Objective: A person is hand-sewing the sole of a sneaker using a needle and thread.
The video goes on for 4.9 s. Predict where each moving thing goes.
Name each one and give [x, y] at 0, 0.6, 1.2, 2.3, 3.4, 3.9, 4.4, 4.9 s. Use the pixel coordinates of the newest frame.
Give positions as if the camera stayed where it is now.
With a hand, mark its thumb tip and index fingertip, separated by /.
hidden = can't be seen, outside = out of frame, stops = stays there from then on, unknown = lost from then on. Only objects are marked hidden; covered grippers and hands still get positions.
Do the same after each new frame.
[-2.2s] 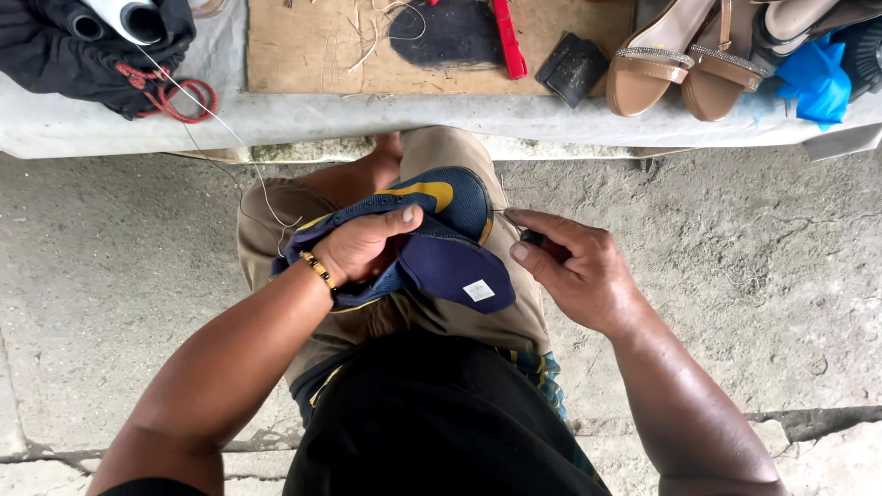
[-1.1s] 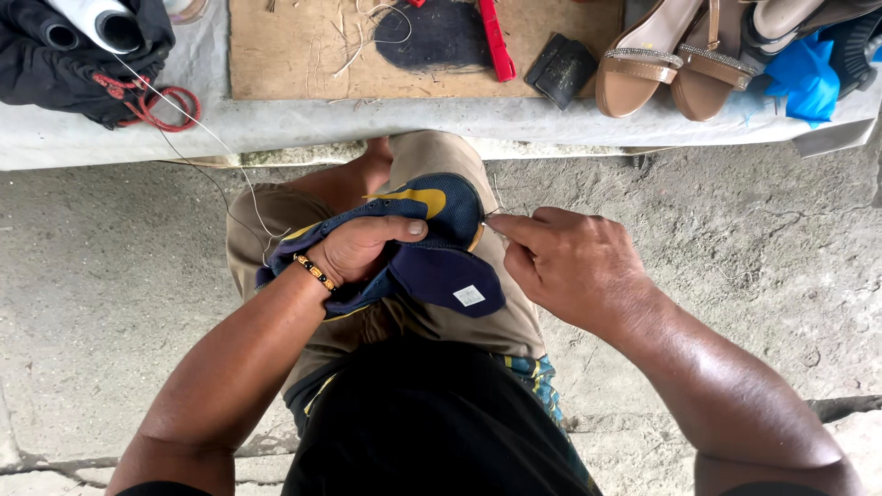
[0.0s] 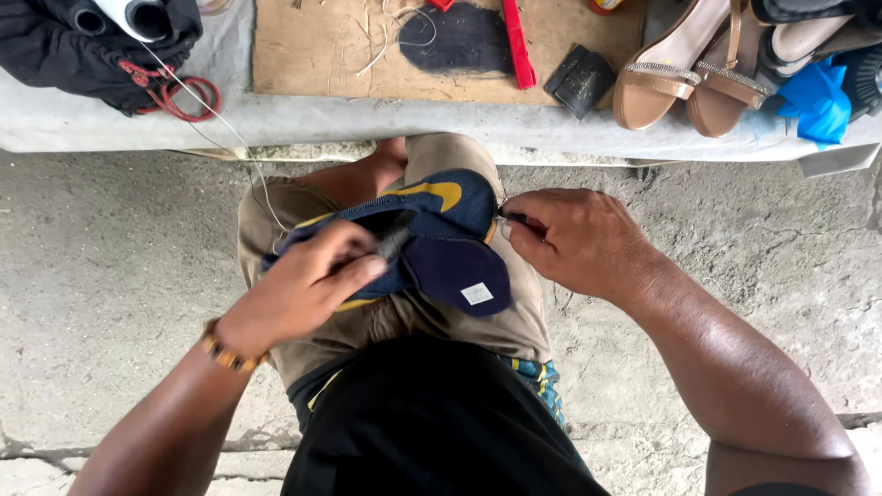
dark-handled sewing awl: [518, 218] [517, 227] [520, 227] [514, 234] [516, 220] [539, 226] [539, 232] [539, 244]
dark sewing thread: [562, 299] [553, 327] [357, 260] hidden [501, 207] [505, 210] [501, 210] [512, 223]
left hand: [383, 263]/[379, 243] [312, 348]/[331, 336] [337, 272]/[341, 261] [426, 239]/[442, 237] [359, 270]/[387, 255] [304, 229]/[305, 190] [429, 245]/[447, 212] [501, 257]/[525, 220]
right hand: [508, 220]/[508, 213] [511, 235]/[504, 217] [510, 231]/[504, 215] [500, 232]/[524, 240] [465, 228]/[500, 217] [523, 228]/[522, 207] [519, 232]/[515, 209] [526, 253]/[522, 234]

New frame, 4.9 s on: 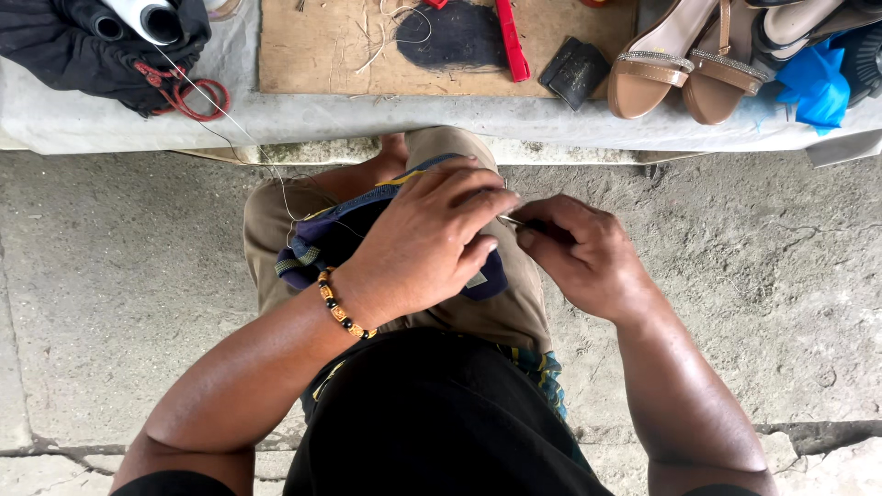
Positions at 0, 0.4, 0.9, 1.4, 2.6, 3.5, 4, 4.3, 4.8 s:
navy and yellow sneaker: [390, 227] [388, 225] [383, 231] [398, 228] [399, 225] [399, 229] [407, 231] stops
dark-handled sewing awl: [533, 227] [648, 256] [551, 229] [519, 213] [522, 209] [596, 219] [531, 235] [534, 221] [544, 221]
dark sewing thread: [506, 207] [561, 220] [494, 208] [498, 200] [497, 195] [564, 270] [505, 200] stops
left hand: [494, 238]/[515, 200] [522, 234]/[517, 233] [446, 221]/[445, 204] [400, 237]/[398, 219] [385, 241]/[359, 253] [356, 260]/[358, 246] [432, 203]/[446, 189] [432, 211]/[446, 194] [450, 226]/[466, 208]
right hand: [520, 236]/[516, 218] [658, 264]/[640, 223] [543, 219]/[530, 223] [470, 207]/[507, 208] [469, 207]/[506, 212] [575, 216]/[570, 207] [514, 238]/[507, 209] [523, 224]/[515, 199] [534, 219]/[518, 201]

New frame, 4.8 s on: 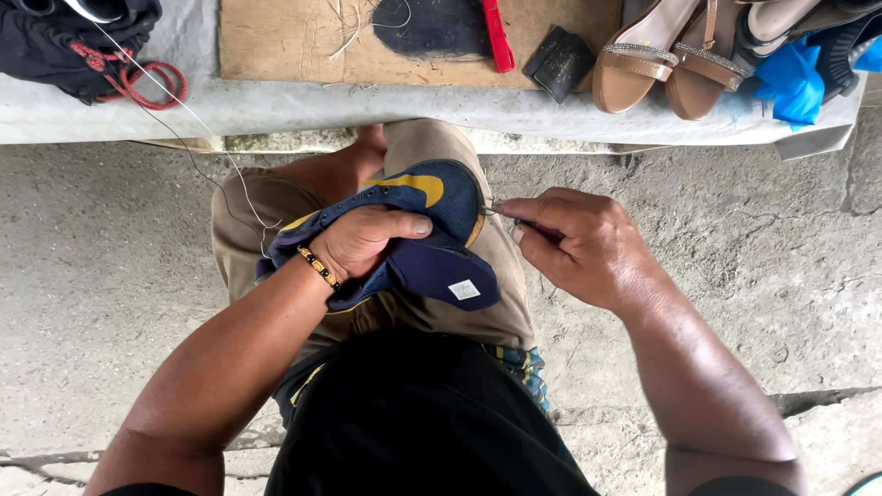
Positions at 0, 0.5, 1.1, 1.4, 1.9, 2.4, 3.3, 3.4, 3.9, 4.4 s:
navy and yellow sneaker: [390, 236] [389, 238] [384, 243] [373, 233] [368, 242] [375, 238] [381, 235] [376, 236] [386, 242] [381, 236]
dark-handled sewing awl: [528, 223] [516, 216] [491, 218] [503, 194] [509, 208] [503, 209] [504, 210] [502, 209] [501, 212] [512, 207]
dark sewing thread: [492, 204] [492, 204] [492, 204] [492, 204] [318, 250] [537, 291] [531, 290] [534, 287] [541, 281] [490, 205]
left hand: [430, 226]/[446, 206] [457, 224]/[465, 202] [451, 223]/[459, 204] [425, 213]/[431, 212] [258, 269]/[256, 254] [382, 248]/[404, 237] [339, 264]/[350, 259] [364, 255]/[375, 255] [422, 212]/[434, 208] [420, 214]/[428, 213]
right hand: [518, 221]/[502, 202] [509, 216]/[483, 211] [491, 223]/[488, 213] [497, 194]/[486, 188] [498, 220]/[484, 203] [495, 212]/[493, 196] [492, 207]/[489, 199] [490, 209]/[487, 196] [485, 209]/[512, 219] [476, 214]/[521, 210]

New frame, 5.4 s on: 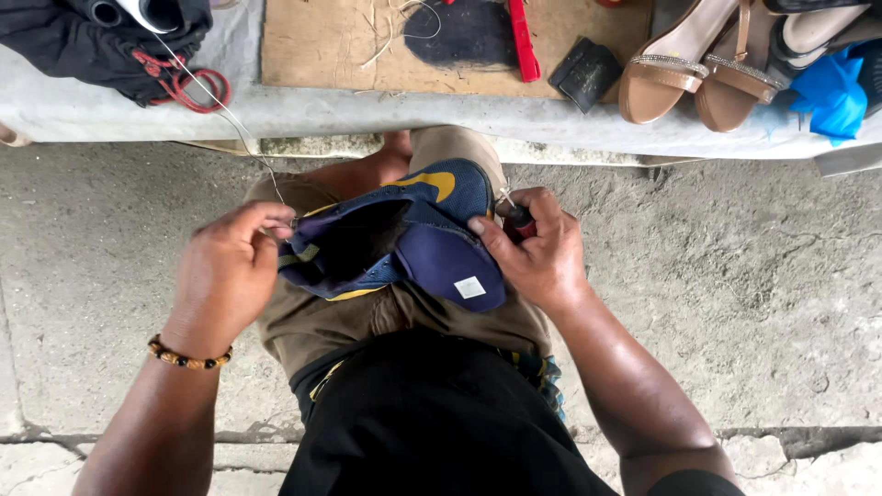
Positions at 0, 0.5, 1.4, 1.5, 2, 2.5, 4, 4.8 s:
dark-handled sewing awl: [518, 216] [547, 235] [556, 252] [583, 266] [538, 239] [552, 228] [625, 214] [546, 215]
dark sewing thread: [502, 200] [503, 208] [531, 222] [548, 251] [504, 211] [522, 212] [528, 220] [512, 206]
left hand: [268, 237]/[294, 219] [344, 236]/[351, 197] [508, 239]/[515, 217] [522, 244]/[521, 234] [488, 203]/[488, 199] [508, 216]/[511, 210] [409, 225]/[419, 202] [364, 245]/[377, 230]
right hand: [480, 223]/[508, 208] [535, 235]/[531, 220] [536, 262]/[526, 251] [582, 280]/[561, 261] [521, 235]/[523, 218] [536, 232]/[539, 207] [629, 217]/[621, 251] [484, 222]/[528, 216]

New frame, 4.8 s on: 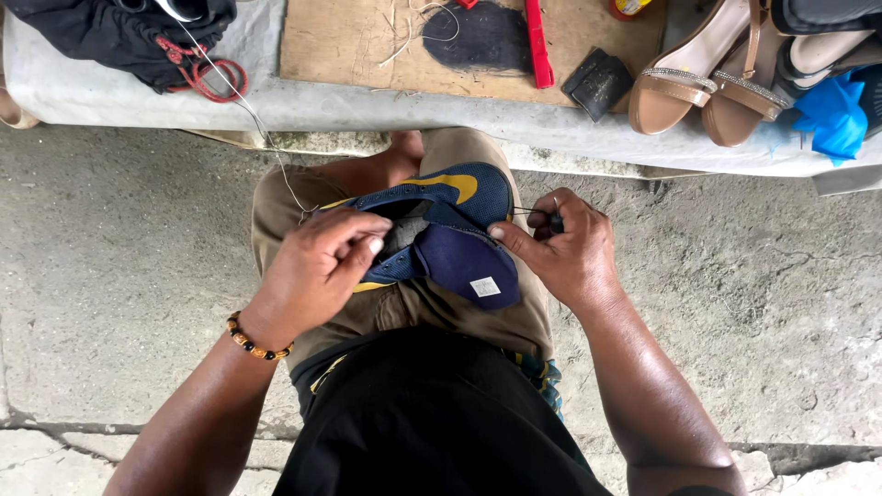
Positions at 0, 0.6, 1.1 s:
left hand: [378, 241]/[391, 227] [354, 236]/[346, 240] [325, 244]/[303, 232]

